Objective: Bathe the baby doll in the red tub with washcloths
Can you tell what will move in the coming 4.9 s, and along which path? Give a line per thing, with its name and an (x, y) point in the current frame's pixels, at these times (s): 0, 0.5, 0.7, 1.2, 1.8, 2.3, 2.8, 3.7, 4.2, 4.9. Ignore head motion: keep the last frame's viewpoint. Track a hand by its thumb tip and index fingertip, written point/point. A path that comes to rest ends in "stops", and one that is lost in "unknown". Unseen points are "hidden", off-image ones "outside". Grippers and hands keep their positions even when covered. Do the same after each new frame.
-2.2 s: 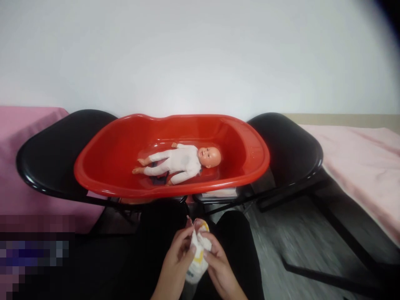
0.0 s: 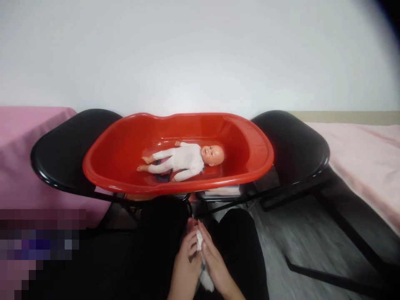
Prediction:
white patterned washcloth: (202, 258) (202, 255) (198, 246) (209, 245) (207, 263) (202, 269) (193, 266) (202, 259) (219, 198) (214, 147)
left hand: (203, 249)/(197, 231) (198, 245)/(192, 231) (192, 243)/(187, 230) (190, 249)/(199, 236) (192, 236)/(194, 225) (201, 245)/(196, 249) unknown
right hand: (204, 243)/(199, 225) (207, 238)/(206, 220) (207, 236)/(203, 221) (216, 250)/(214, 234) (223, 252)/(213, 242) (213, 244)/(205, 234) (204, 266)/(194, 256) (216, 252)/(209, 232) (233, 191)/(223, 184) (219, 141)/(218, 146)

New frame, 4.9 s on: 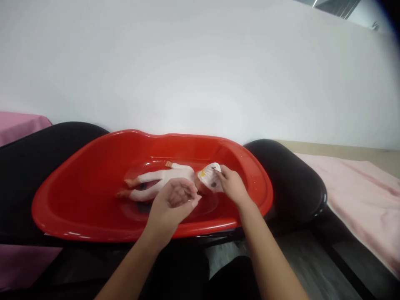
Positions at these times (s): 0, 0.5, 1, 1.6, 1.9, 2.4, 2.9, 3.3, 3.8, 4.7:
white patterned washcloth: (211, 177) (211, 176) (216, 179) (214, 182) (213, 183) (212, 184) (212, 185) (211, 186) stops
left hand: (199, 200)/(191, 189) (214, 239)/(206, 223) (192, 226)/(179, 203) (180, 221)/(171, 207) (186, 223)/(178, 208) (188, 222)/(181, 210) (190, 222)/(182, 207) (184, 222)/(177, 204) (182, 223)/(176, 205) (184, 227)/(178, 212)
right hand: (217, 171)/(215, 175) (218, 171)/(218, 176) (222, 171)/(224, 178) (218, 174)/(220, 180) (217, 176)/(218, 180) (215, 177)/(219, 182) (215, 178)/(218, 183) (215, 179)/(216, 182) (214, 179)/(215, 182) (212, 181)/(212, 182)

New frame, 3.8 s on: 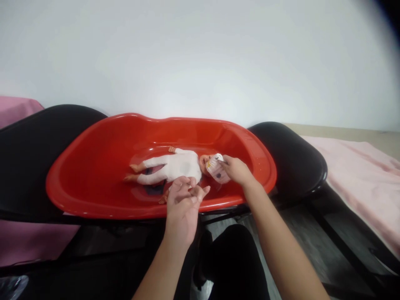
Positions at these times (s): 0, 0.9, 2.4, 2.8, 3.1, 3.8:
white patterned washcloth: (217, 168) (216, 170) (213, 176) (211, 177) stops
right hand: (220, 161)/(220, 164) (218, 163)/(217, 165) (213, 170)/(213, 169) (213, 171)/(213, 171) (213, 172)/(213, 173) (214, 174)/(211, 175)

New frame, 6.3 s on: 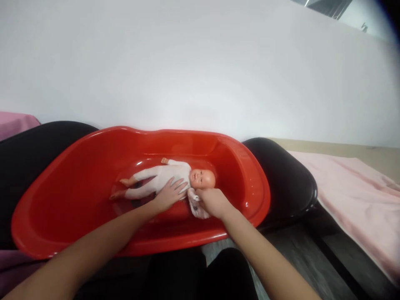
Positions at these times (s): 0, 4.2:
white patterned washcloth: (197, 203) (193, 179)
baby doll with white body: (170, 180) (164, 170)
left hand: (178, 197)/(189, 193) (167, 173)/(172, 170)
right hand: (197, 202)/(198, 199) (194, 189)/(189, 186)

